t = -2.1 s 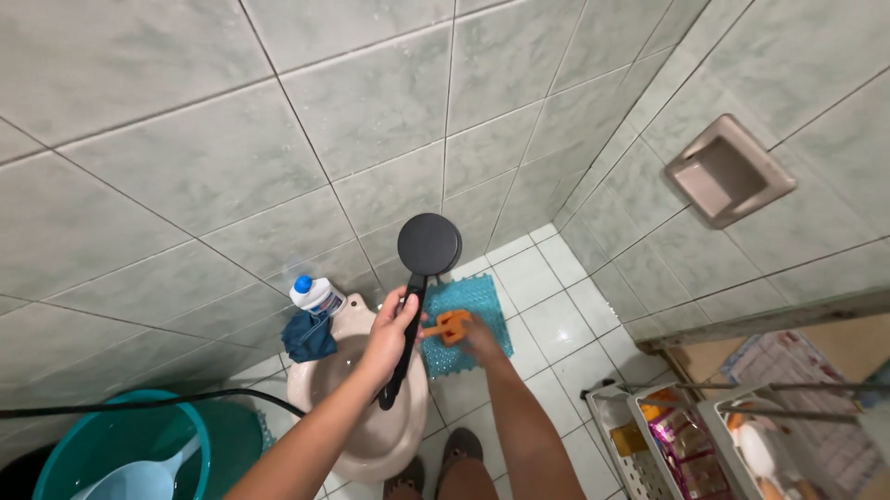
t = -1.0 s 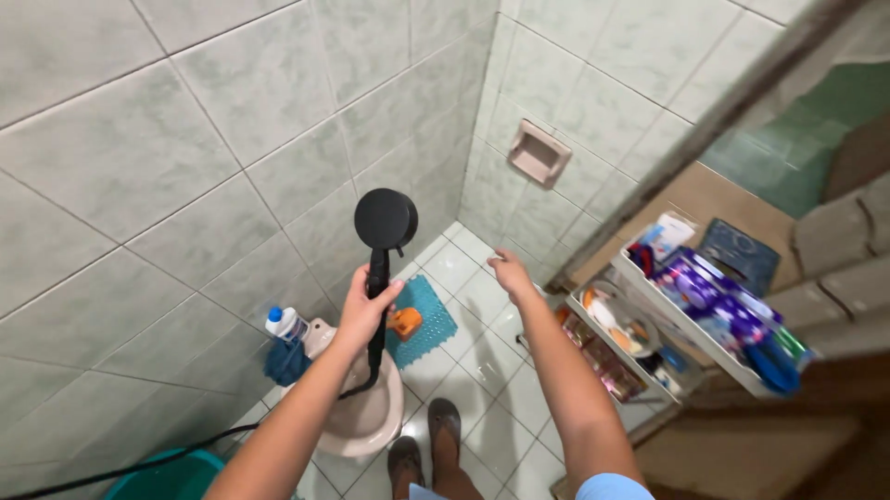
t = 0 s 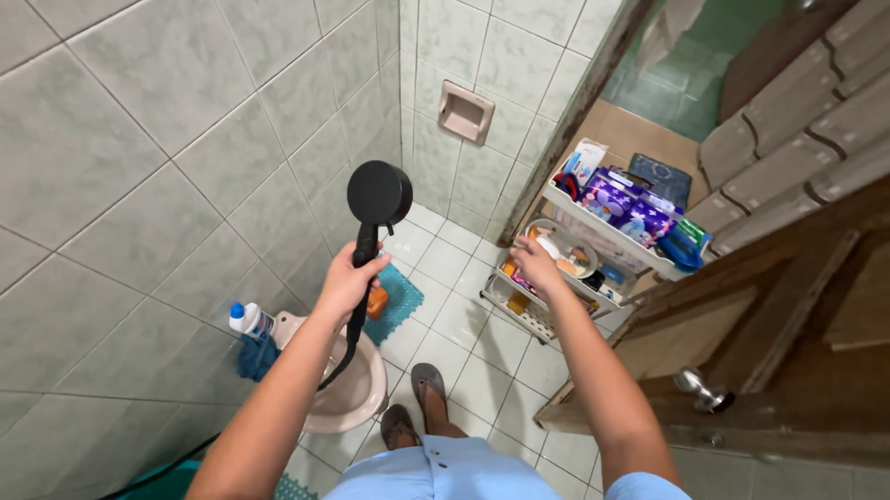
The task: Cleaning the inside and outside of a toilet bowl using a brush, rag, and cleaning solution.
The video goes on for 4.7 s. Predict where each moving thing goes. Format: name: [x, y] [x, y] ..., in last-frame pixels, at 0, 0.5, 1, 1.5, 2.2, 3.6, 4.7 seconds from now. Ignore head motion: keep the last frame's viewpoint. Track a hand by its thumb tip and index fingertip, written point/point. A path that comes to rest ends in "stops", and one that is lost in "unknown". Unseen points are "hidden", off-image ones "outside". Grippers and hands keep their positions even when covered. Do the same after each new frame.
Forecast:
black handheld shower head: [373, 222] [394, 226] [439, 231] [479, 225] [469, 193] [423, 157] [348, 107]
white tiered cart with toiletries: [581, 247] [581, 247] [581, 247] [581, 247] [580, 254] [515, 197] [440, 136]
left hand: [387, 257]/[382, 248] [405, 260]/[398, 252] [442, 265]/[436, 257] [477, 255]/[470, 251] [473, 223]/[466, 220] [431, 185]/[422, 186] [360, 133]/[354, 135]
right hand: [512, 250]/[513, 238] [545, 265]/[547, 252] [623, 278]/[634, 270] [701, 276]/[694, 277] [681, 269]/[669, 268] [595, 181]/[586, 179] [509, 128]/[505, 121]

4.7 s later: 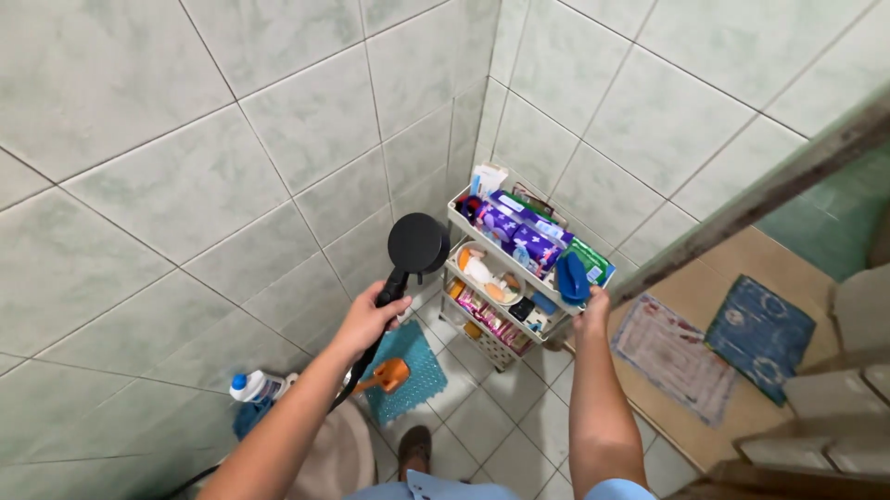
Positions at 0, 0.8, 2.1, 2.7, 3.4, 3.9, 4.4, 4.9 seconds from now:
black handheld shower head: [405, 267] [394, 210] [403, 214] [406, 213] [392, 233] [353, 277] [276, 337] [224, 351]
white tiered cart with toiletries: [508, 274] [508, 215] [500, 220] [501, 218] [493, 209] stops
left hand: [409, 301]/[403, 296] [399, 238]/[395, 234] [409, 244]/[407, 240] [412, 242]/[410, 238] [398, 280]/[388, 259] [363, 313]/[345, 305] [288, 373]/[269, 364] [235, 389]/[220, 386]
right hand: [589, 284]/[586, 274] [576, 210]/[570, 205] [568, 211]/[568, 205] [575, 213]/[591, 217] [573, 216]/[588, 220] [553, 249]/[567, 243] [480, 265]/[485, 259] [411, 282]/[412, 272]

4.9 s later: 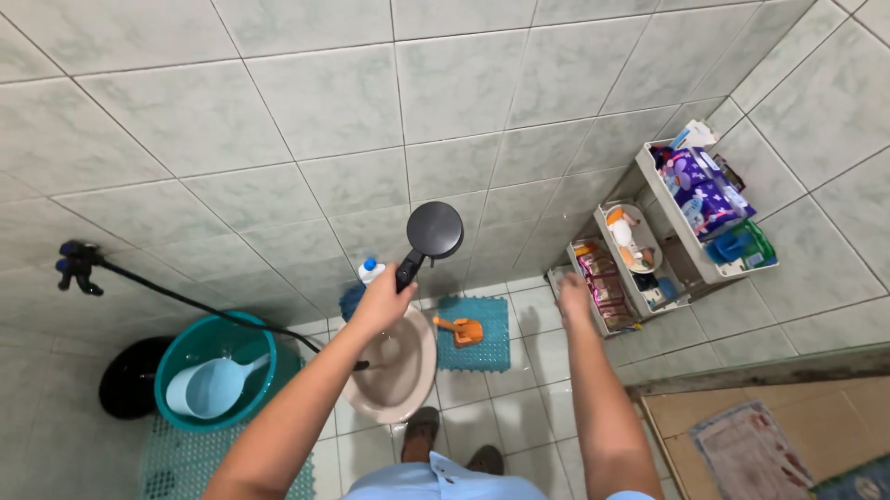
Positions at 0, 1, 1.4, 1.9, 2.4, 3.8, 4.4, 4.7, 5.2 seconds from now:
black handheld shower head: [421, 250] [376, 251] [343, 261] [311, 263] [257, 246] [289, 280] [297, 276] [298, 281] [307, 288]
left hand: [415, 285]/[403, 275] [357, 283]/[346, 269] [329, 298]/[313, 286] [311, 291]/[288, 296] [241, 263]/[254, 281] [279, 308]/[270, 298] [288, 303]/[281, 295] [290, 307]/[283, 298] [300, 314]/[293, 306]
right hand: [563, 279]/[566, 270] [493, 293]/[495, 286] [462, 278]/[467, 286] [428, 265]/[426, 265] [365, 269]/[364, 268] [333, 269]/[333, 261] [344, 286]/[346, 289] [354, 309]/[359, 297] [358, 309]/[362, 303]

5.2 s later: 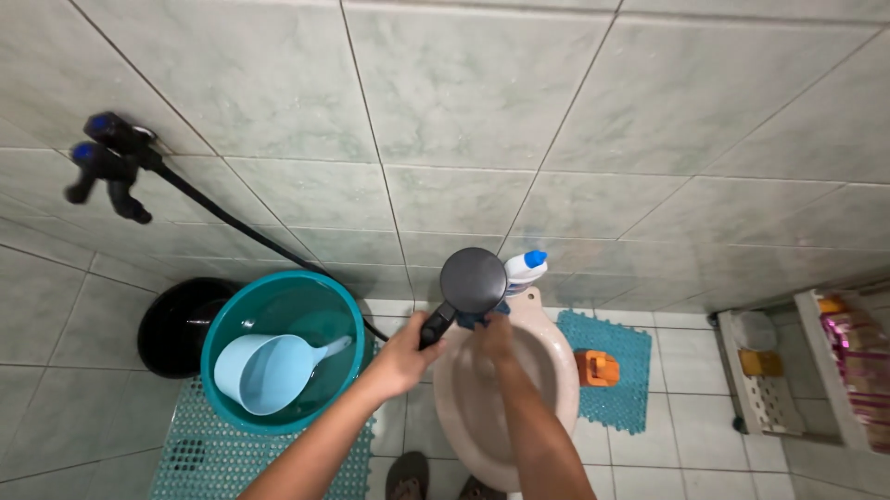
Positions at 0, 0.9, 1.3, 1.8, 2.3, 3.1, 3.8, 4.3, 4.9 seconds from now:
black handheld shower head: [458, 300] [479, 301] [492, 308] [489, 307] [476, 297] [498, 302] [520, 286] [508, 237] [529, 250]
dark blue rag: [476, 319] [507, 336] [533, 354] [553, 367] [581, 285] [575, 318] [532, 334] [571, 314] [575, 331]
left hand: [444, 342]/[431, 325] [459, 368]/[439, 344] [466, 383]/[445, 355] [451, 391]/[430, 354] [434, 385]/[415, 341] [460, 396]/[439, 361] [487, 381]/[456, 340] [536, 320]/[497, 299] [563, 335]/[518, 307]
right hand: [479, 324]/[486, 316] [528, 280]/[525, 271] [548, 268]/[548, 262] [545, 301]/[548, 290] [610, 262]/[576, 259] [592, 291]/[572, 279] [561, 260]/[538, 259] [567, 260]/[564, 263] [576, 268]/[543, 259]

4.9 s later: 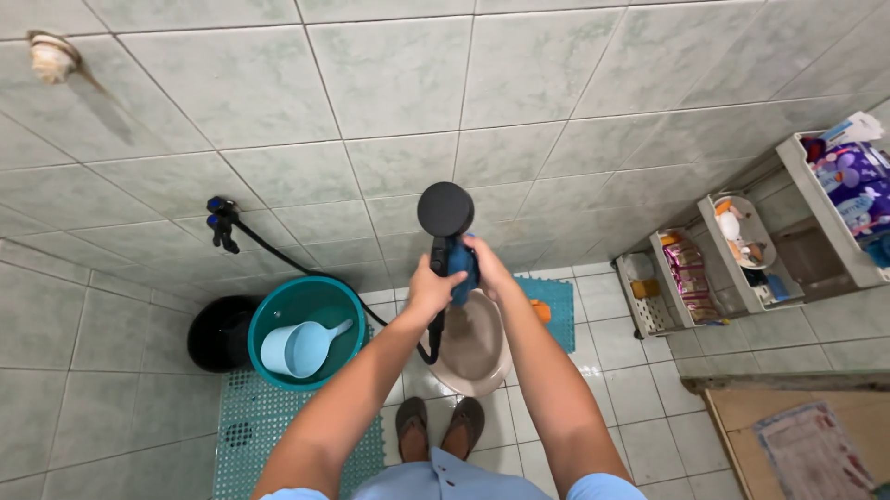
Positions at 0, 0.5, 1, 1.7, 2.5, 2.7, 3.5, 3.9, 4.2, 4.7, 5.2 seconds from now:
black handheld shower head: [442, 235] [468, 226] [457, 249] [466, 270] [450, 275] [451, 276] [449, 273] [447, 278] [467, 283] [479, 302] [473, 309]
dark blue rag: [463, 268] [491, 267] [476, 292] [495, 299] [490, 306] [491, 307] [476, 302] [486, 300] [481, 314] [500, 318] [504, 320]
left hand: [465, 273]/[443, 264] [482, 273]/[471, 254] [462, 292]/[453, 274] [459, 314]/[454, 290] [442, 318]/[435, 300] [442, 319]/[436, 300] [441, 317]/[435, 291] [440, 322]/[435, 303] [462, 325]/[456, 307] [473, 345]/[465, 321] [471, 353]/[460, 330]
right hand: [469, 239]/[457, 237] [492, 275]/[481, 278] [491, 260]/[478, 251] [493, 249]/[488, 247] [483, 266]/[483, 257] [481, 262]/[482, 258] [474, 284]/[496, 255] [501, 275]/[486, 279] [483, 284]/[483, 279] [508, 275]/[507, 265] [500, 271]/[500, 270]

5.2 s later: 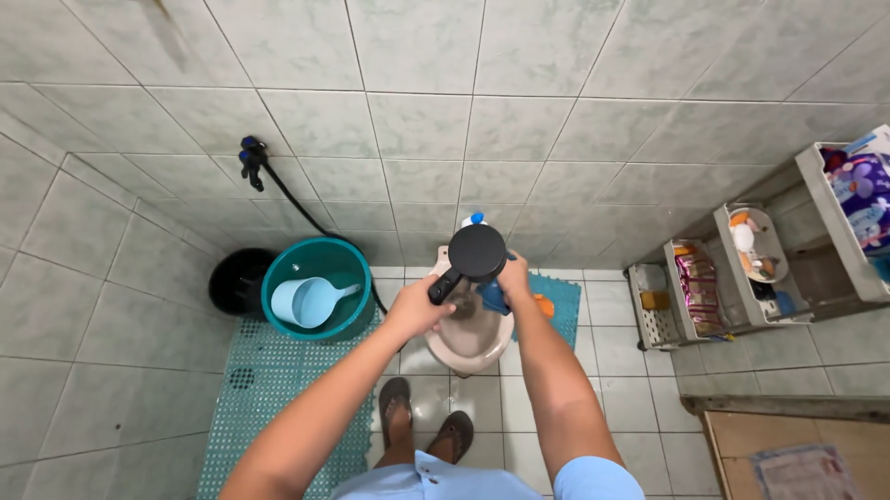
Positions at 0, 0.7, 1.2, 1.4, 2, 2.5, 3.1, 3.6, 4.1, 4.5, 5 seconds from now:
dark blue rag: [494, 296] [489, 274] [498, 277] [500, 276] [506, 277] [497, 283] [490, 283] [491, 286] [489, 286] [485, 285] [492, 278]
right hand: [497, 248]/[497, 248] [492, 262]/[514, 253] [503, 258]/[497, 259] [499, 263]/[498, 263] [504, 273]/[516, 256] [499, 258]/[504, 251] [494, 249]/[496, 244] [492, 247]/[493, 243] [489, 247]/[492, 237] [482, 246]/[490, 237] [507, 245]/[497, 243]

